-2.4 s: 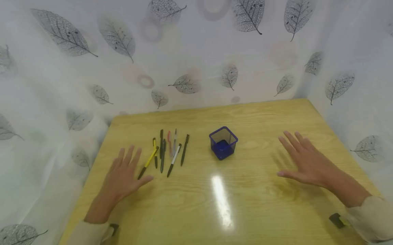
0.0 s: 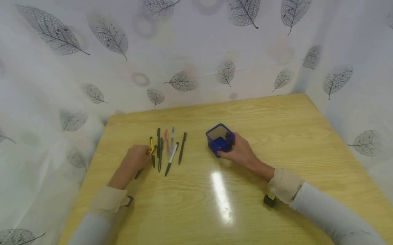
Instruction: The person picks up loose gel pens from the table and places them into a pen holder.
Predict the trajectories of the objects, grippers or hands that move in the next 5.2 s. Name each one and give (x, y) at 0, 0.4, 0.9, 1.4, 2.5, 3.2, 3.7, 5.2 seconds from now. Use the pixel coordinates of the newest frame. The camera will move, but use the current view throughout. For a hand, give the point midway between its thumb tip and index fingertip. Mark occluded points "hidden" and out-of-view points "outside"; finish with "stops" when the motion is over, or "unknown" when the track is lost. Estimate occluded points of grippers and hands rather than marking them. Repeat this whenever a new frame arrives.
blue mesh pen holder: (220, 140) (220, 140) (219, 141) (218, 144) (217, 149) (219, 153) (219, 154) (217, 149)
yellow and black gel pen: (148, 158) (150, 155) (165, 138) (176, 122) (215, 129) (225, 138) (225, 139) (220, 144)
left hand: (148, 156) (153, 150) (167, 136) (177, 121) (216, 125) (226, 141) (225, 142) (161, 127)
right hand: (223, 143) (224, 144) (223, 145) (222, 147) (220, 150) stops

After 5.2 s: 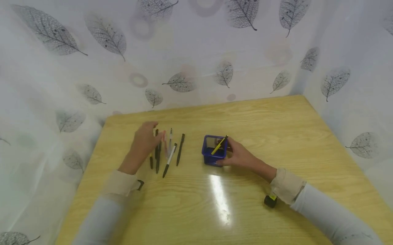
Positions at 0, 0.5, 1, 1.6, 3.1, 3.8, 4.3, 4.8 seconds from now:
yellow and black gel pen: (151, 161) (151, 153) (151, 153) (147, 153) (192, 117) (215, 131) (219, 143) (224, 141)
left hand: (159, 128) (147, 144) (147, 147) (148, 147) (193, 116) (217, 127) (222, 141) (224, 146)

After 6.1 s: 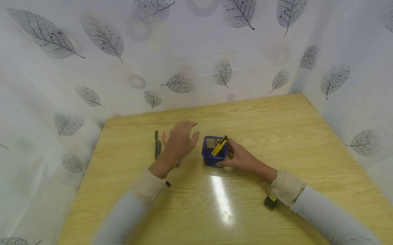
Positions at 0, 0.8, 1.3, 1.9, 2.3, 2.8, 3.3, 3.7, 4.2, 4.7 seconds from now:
black gel pen: (156, 144) (156, 143) (156, 143) (155, 144) (156, 140) (163, 128) (176, 122) (193, 123) (208, 132) (219, 140)
left hand: (197, 128) (158, 137) (154, 142) (157, 140) (159, 135) (165, 122) (178, 115) (196, 115) (210, 125) (221, 139)

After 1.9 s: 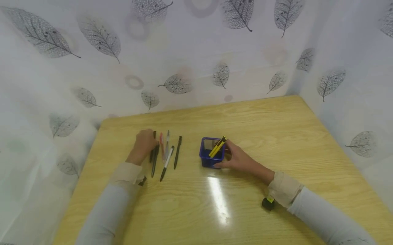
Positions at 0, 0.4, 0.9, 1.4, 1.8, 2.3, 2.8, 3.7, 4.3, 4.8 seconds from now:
black gel pen: (153, 146) (154, 141) (161, 129) (174, 123) (192, 124) (206, 133) (218, 141) (220, 141) (220, 140) (216, 144)
left hand: (155, 142) (157, 136) (162, 123) (175, 116) (194, 116) (208, 126) (219, 140) (222, 148) (220, 147) (203, 131)

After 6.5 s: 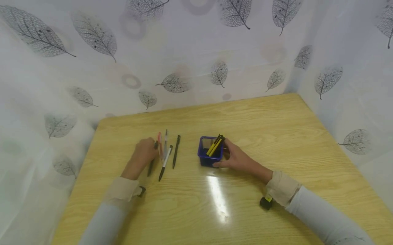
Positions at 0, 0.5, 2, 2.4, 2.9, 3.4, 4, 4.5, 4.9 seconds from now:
blue mesh pen holder: (210, 151) (210, 151) (210, 152) (210, 152) (211, 152) (213, 157) (215, 158) (214, 157) (211, 155)
dark grey gel pen: (152, 159) (151, 158) (169, 123) (182, 119) (207, 127) (218, 138) (221, 142) (220, 141) (218, 145)
left hand: (153, 150) (153, 152) (172, 122) (185, 119) (210, 126) (220, 139) (221, 146) (221, 145) (214, 138)

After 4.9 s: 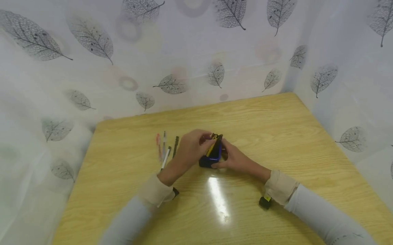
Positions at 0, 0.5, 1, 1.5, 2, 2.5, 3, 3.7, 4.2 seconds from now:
white and black gel pen: (166, 158) (166, 158) (164, 164) (164, 166) (167, 158) (176, 131) (190, 120) (213, 132) (218, 143)
left hand: (212, 139) (183, 133) (168, 150) (167, 154) (171, 150) (176, 132) (192, 120) (212, 128) (219, 142)

